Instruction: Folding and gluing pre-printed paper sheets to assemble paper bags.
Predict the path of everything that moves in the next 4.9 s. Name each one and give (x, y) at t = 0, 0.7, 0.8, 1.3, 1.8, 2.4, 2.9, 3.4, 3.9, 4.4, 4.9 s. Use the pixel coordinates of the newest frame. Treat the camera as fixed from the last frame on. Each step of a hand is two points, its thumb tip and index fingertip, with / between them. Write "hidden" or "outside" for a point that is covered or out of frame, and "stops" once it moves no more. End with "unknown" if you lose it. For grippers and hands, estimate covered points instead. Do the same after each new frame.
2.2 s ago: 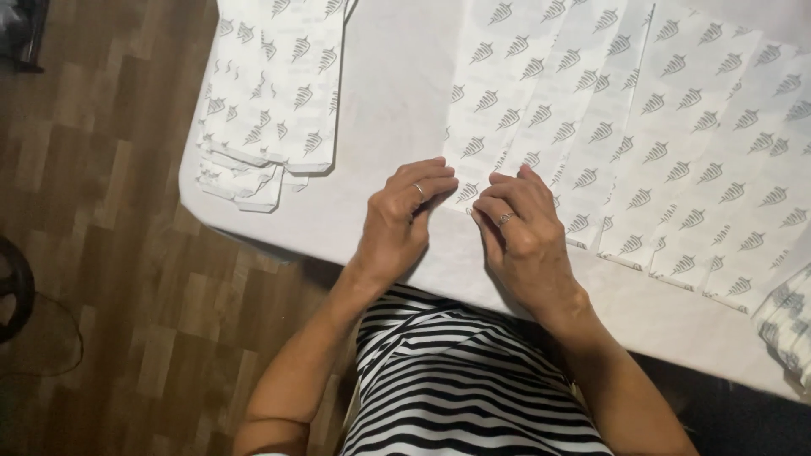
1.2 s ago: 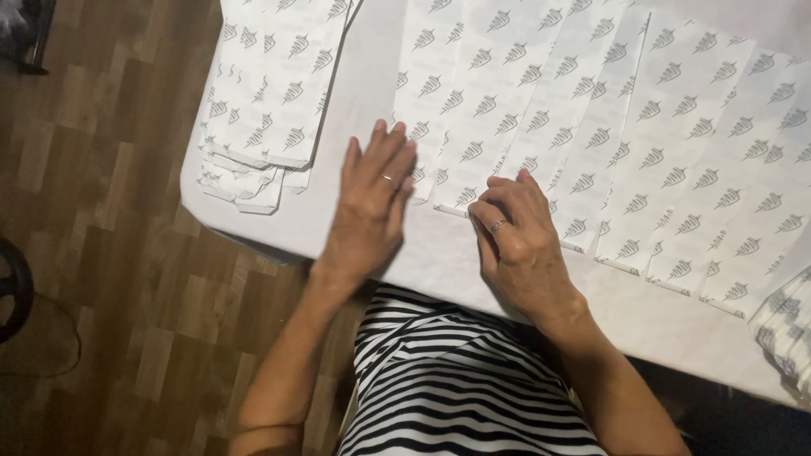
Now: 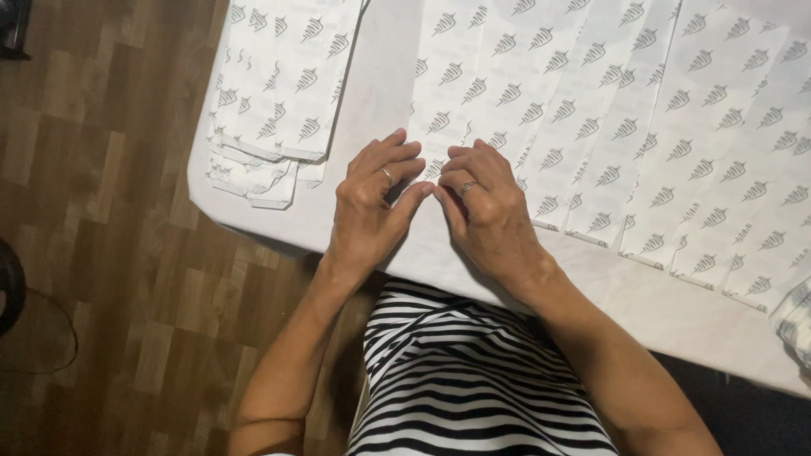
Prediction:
white printed paper bag: (308, 58) (354, 56) (376, 61) (386, 61) (386, 67) (383, 75) (384, 75) (385, 75) (386, 73) (433, 56) (443, 48)
left hand: (430, 182)/(422, 164) (399, 155)/(371, 111) (415, 163)/(395, 117) (399, 164)/(402, 129) (369, 183)/(371, 160) (370, 190)/(364, 167) (369, 188)/(363, 171) (368, 172)/(365, 166) (362, 168)/(363, 157) (365, 182)/(399, 147) (388, 186)/(409, 170)
right hand: (432, 186)/(441, 186) (439, 191)/(439, 188) (439, 189)/(439, 187) (438, 191)/(439, 189) (382, 181)/(392, 174) (373, 191)/(386, 181) (373, 188)/(386, 182) (378, 177)/(387, 178) (381, 177)/(389, 172) (410, 176)/(413, 170) outside

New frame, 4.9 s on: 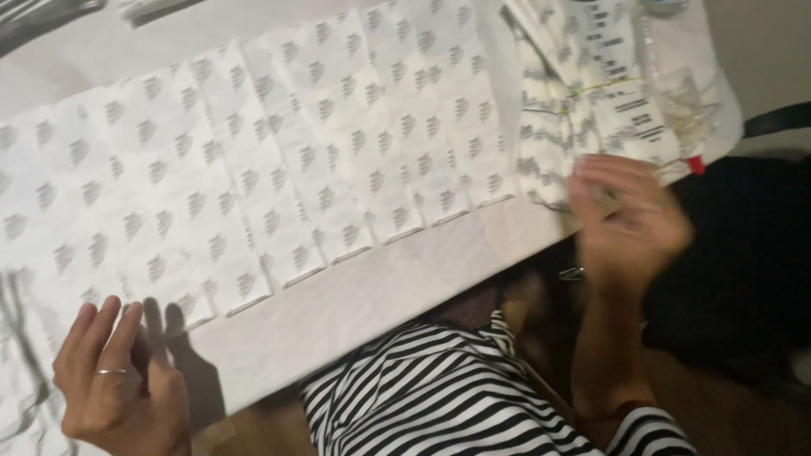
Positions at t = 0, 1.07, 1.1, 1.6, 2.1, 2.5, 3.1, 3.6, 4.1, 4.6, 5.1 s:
white glue bottle with red tip: (678, 95) (783, 176) (773, 176) (575, 187) (566, 185) (572, 186) (561, 192) (571, 193) (542, 195) (537, 196) (589, 192)
left hand: (136, 330)/(132, 309) (475, 190)/(471, 189) (475, 194)/(470, 190) (477, 209)/(471, 184) (478, 218)/(468, 181) (477, 219)/(471, 180) (481, 222)/(469, 186) (483, 218)/(471, 184) (467, 189)/(473, 181) (463, 192)/(473, 182) (441, 204)/(455, 171)
right hand: (582, 172)/(584, 172) (793, 171)/(807, 151) unknown

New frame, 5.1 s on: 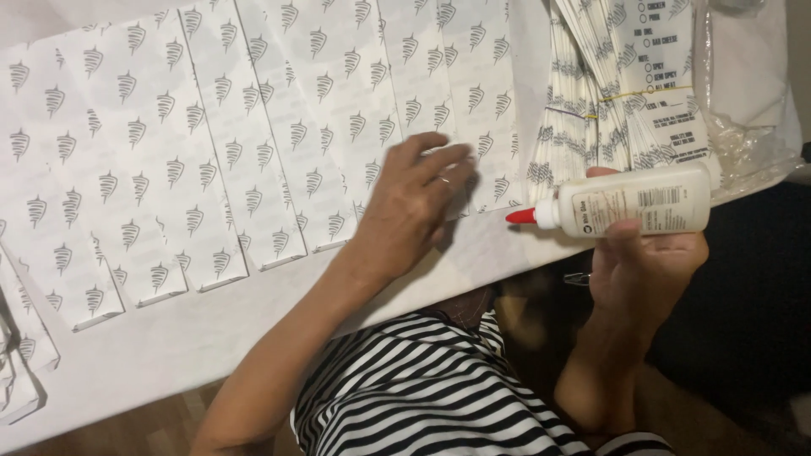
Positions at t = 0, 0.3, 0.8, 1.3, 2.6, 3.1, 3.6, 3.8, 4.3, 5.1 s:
white glue bottle with red tip: (621, 204) (571, 207) (518, 203) (521, 204) (503, 206) (529, 204) (484, 206) (456, 212) (496, 205) (477, 205)
left hand: (453, 206)/(470, 173) (428, 203)/(430, 201) (440, 238)/(428, 199) (445, 235)/(429, 198) (421, 206)/(427, 198) (369, 213)/(369, 204) (383, 238)/(371, 203) (392, 252)/(371, 201) (379, 229)/(371, 201) (304, 224)/(309, 218)
right hand: (605, 210)/(644, 171) (555, 210)/(577, 224) (495, 221)/(531, 196) (497, 219)/(530, 196) (489, 210)/(508, 198) (512, 211)/(541, 194) (456, 222)/(492, 190) (438, 232)/(465, 200) (475, 219)/(502, 195) (463, 217)/(483, 205)

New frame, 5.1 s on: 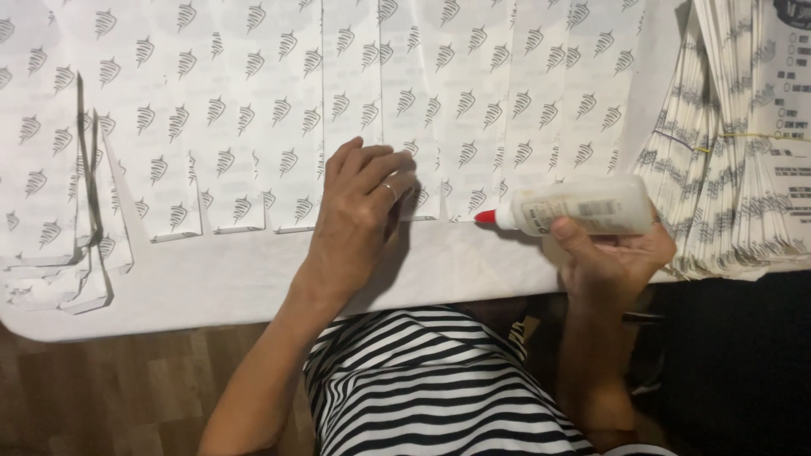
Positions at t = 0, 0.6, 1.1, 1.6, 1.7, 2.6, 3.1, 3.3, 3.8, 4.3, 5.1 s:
white glue bottle with red tip: (574, 208) (460, 202) (507, 202) (533, 199) (534, 198) (450, 197) (397, 202) (453, 195) (376, 191) (332, 198) (355, 200)
left hand: (401, 187)/(413, 182) (418, 238)/(406, 194) (409, 208)/(409, 194) (398, 201)/(402, 189) (379, 196)/(376, 178) (353, 227)/(346, 199) (340, 209)/(348, 200) (340, 205)/(348, 200) (289, 227)/(280, 208) (291, 245)/(283, 208) (270, 220)/(286, 209)
right hand: (557, 217)/(579, 210) (441, 219)/(471, 197) (487, 218)/(522, 195) (512, 210)/(533, 195) (513, 203)/(534, 187) (425, 218)/(456, 192) (379, 223)/(407, 195) (423, 211)/(453, 186) (359, 217)/(385, 183) (322, 223)/(341, 190) (342, 225)/(363, 194)

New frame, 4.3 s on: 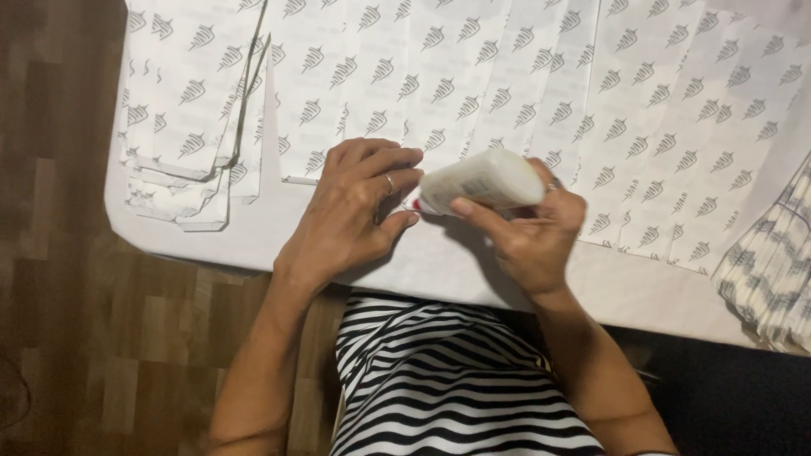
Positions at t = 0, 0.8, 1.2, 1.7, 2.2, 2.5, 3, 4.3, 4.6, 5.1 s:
white glue bottle with red tip: (480, 184) (501, 191) (527, 184) (479, 163) (413, 160) (477, 167) (442, 161) (393, 140) (353, 135) (373, 146)
left hand: (416, 218)/(420, 181) (403, 189)/(421, 183) (405, 192)/(429, 179) (366, 175)/(365, 163) (364, 204)/(361, 166) (370, 188)/(363, 161) (352, 171)/(362, 160) (304, 176)/(304, 154) (287, 168)/(302, 154) (274, 163)/(298, 152)
right hand: (461, 204)/(494, 178) (478, 212)/(511, 187) (505, 200)/(541, 173) (458, 184)/(490, 156) (393, 181)/(422, 152) (453, 186)/(485, 160) (420, 179)/(449, 150) (364, 162)/(389, 132) (321, 162)/(347, 119) (344, 169)/(371, 135)

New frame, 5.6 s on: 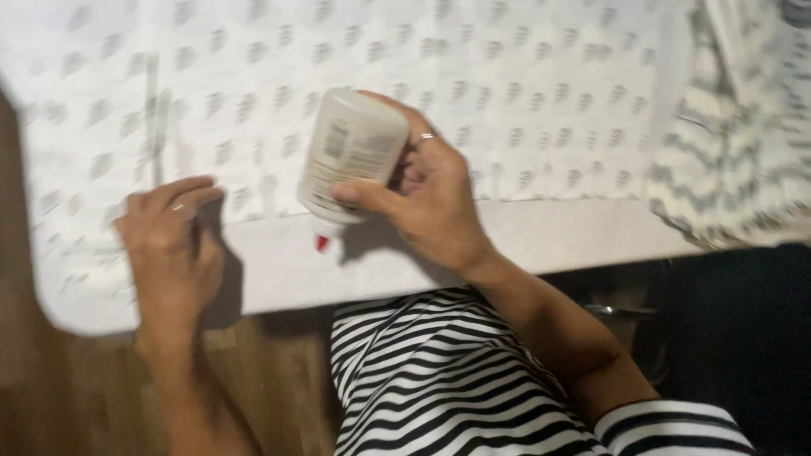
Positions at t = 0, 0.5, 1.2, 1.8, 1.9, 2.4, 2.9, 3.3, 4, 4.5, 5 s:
white glue bottle with red tip: (351, 158) outside outside stops
white printed paper bag: (630, 89) (630, 89) (630, 89) (613, 77) (613, 78) (607, 78) (604, 80) (607, 81) (610, 82) (619, 83) (619, 83)
left hand: (200, 220)/(218, 200) (239, 203)/(239, 195) (549, 191)/(524, 186) (580, 181)/(585, 179) (581, 183)/(583, 181) (582, 183)/(580, 178) (575, 173)/(566, 176) (572, 175)/(579, 169) (571, 174)/(582, 166) (586, 181)/(592, 168) (538, 196)/(540, 193)
right hand: (336, 199)/(361, 121) outside outside (619, 182)/(622, 173) (619, 180)/(622, 174) (614, 178)/(614, 178) (608, 171)/(617, 179) (604, 166)/(618, 152) (618, 165)/(626, 151) (629, 164)/(627, 149) (570, 193)/(573, 184)

